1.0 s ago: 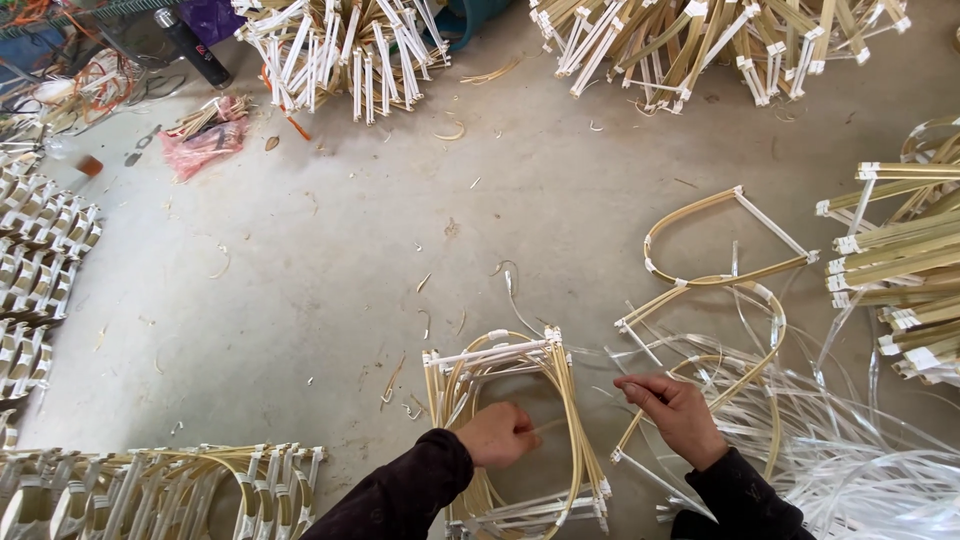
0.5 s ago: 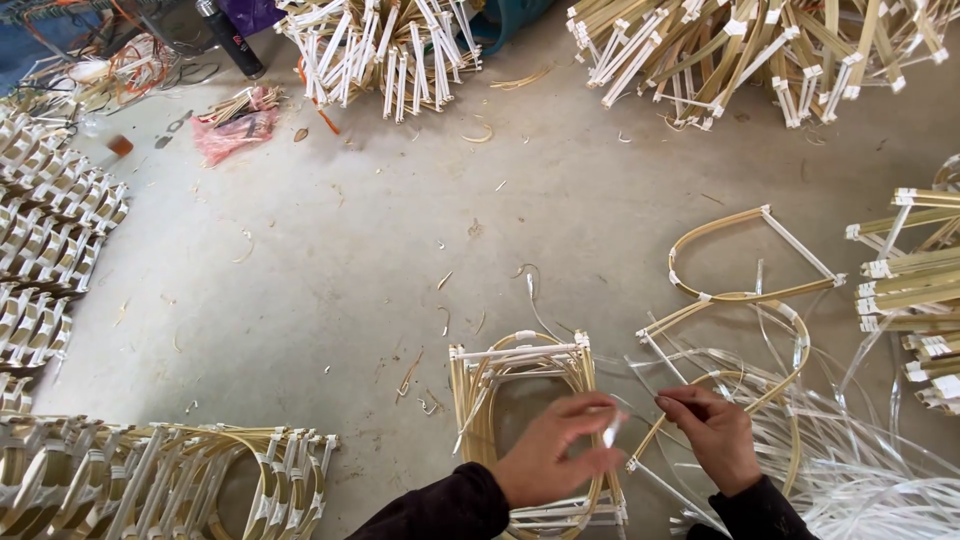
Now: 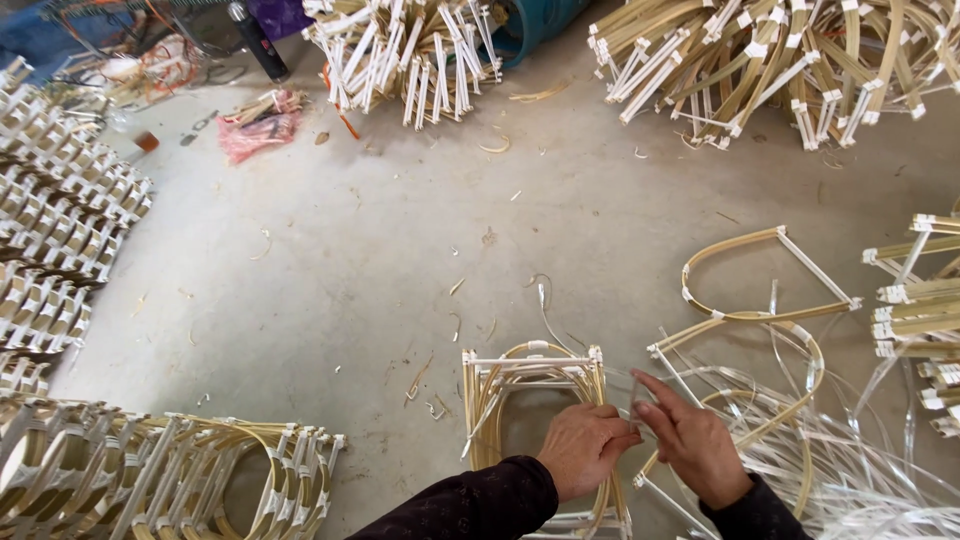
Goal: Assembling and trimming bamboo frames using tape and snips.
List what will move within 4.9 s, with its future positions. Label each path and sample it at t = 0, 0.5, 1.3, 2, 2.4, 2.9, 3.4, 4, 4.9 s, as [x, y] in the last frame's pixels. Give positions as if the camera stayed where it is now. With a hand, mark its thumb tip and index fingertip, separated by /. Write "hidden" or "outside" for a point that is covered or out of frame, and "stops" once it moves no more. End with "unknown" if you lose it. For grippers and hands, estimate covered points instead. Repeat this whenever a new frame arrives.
bundle of bamboo frames with white taped ends: [540, 440] [548, 418] [547, 438] [547, 438] [547, 423] [535, 412] [539, 437] [546, 438] [538, 441]
left hand: [634, 441]/[632, 443] [636, 454]/[633, 452] [599, 422]/[613, 441] [598, 428]/[598, 453] [639, 417]/[630, 425] [609, 449]/[612, 415] [603, 432]/[602, 431] [607, 427]/[607, 423] [559, 538]/[561, 491]
right hand: [642, 409]/[640, 375] [640, 447]/[632, 428] [673, 377]/[655, 380] [675, 384]/[655, 392] [629, 446]/[625, 426] [621, 427]/[616, 425] [629, 434]/[621, 420] [619, 436]/[609, 436] [660, 428]/[649, 419]

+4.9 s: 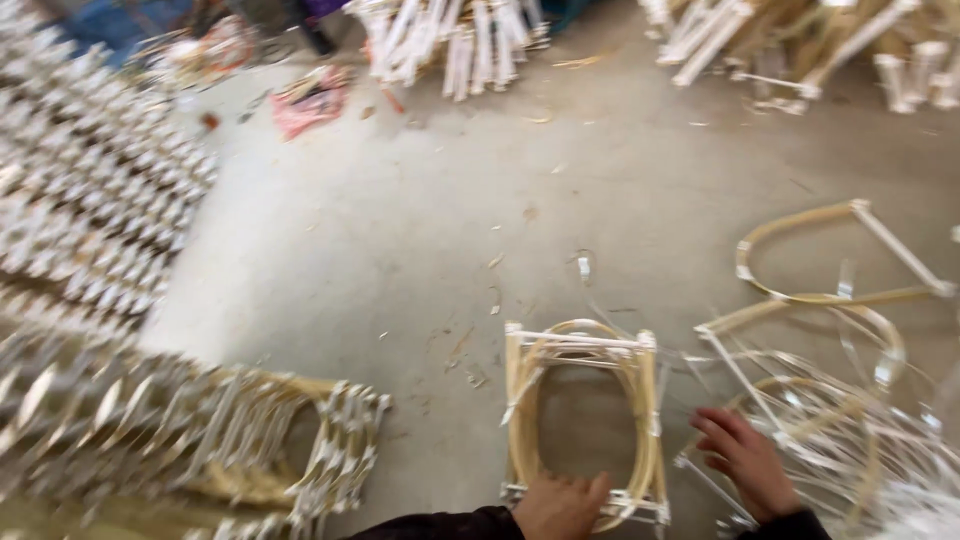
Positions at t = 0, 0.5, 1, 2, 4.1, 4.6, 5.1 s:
bundle of bamboo frames with white taped ends: [582, 424] [421, 341] [210, 379] [261, 382] [199, 385] [220, 390] [226, 395]
left hand: [598, 521]/[602, 476] [472, 430]/[462, 374] [294, 401]/[264, 363] [496, 448]/[505, 392] [325, 424]/[265, 341] [308, 434]/[278, 374] [472, 431]/[468, 360]

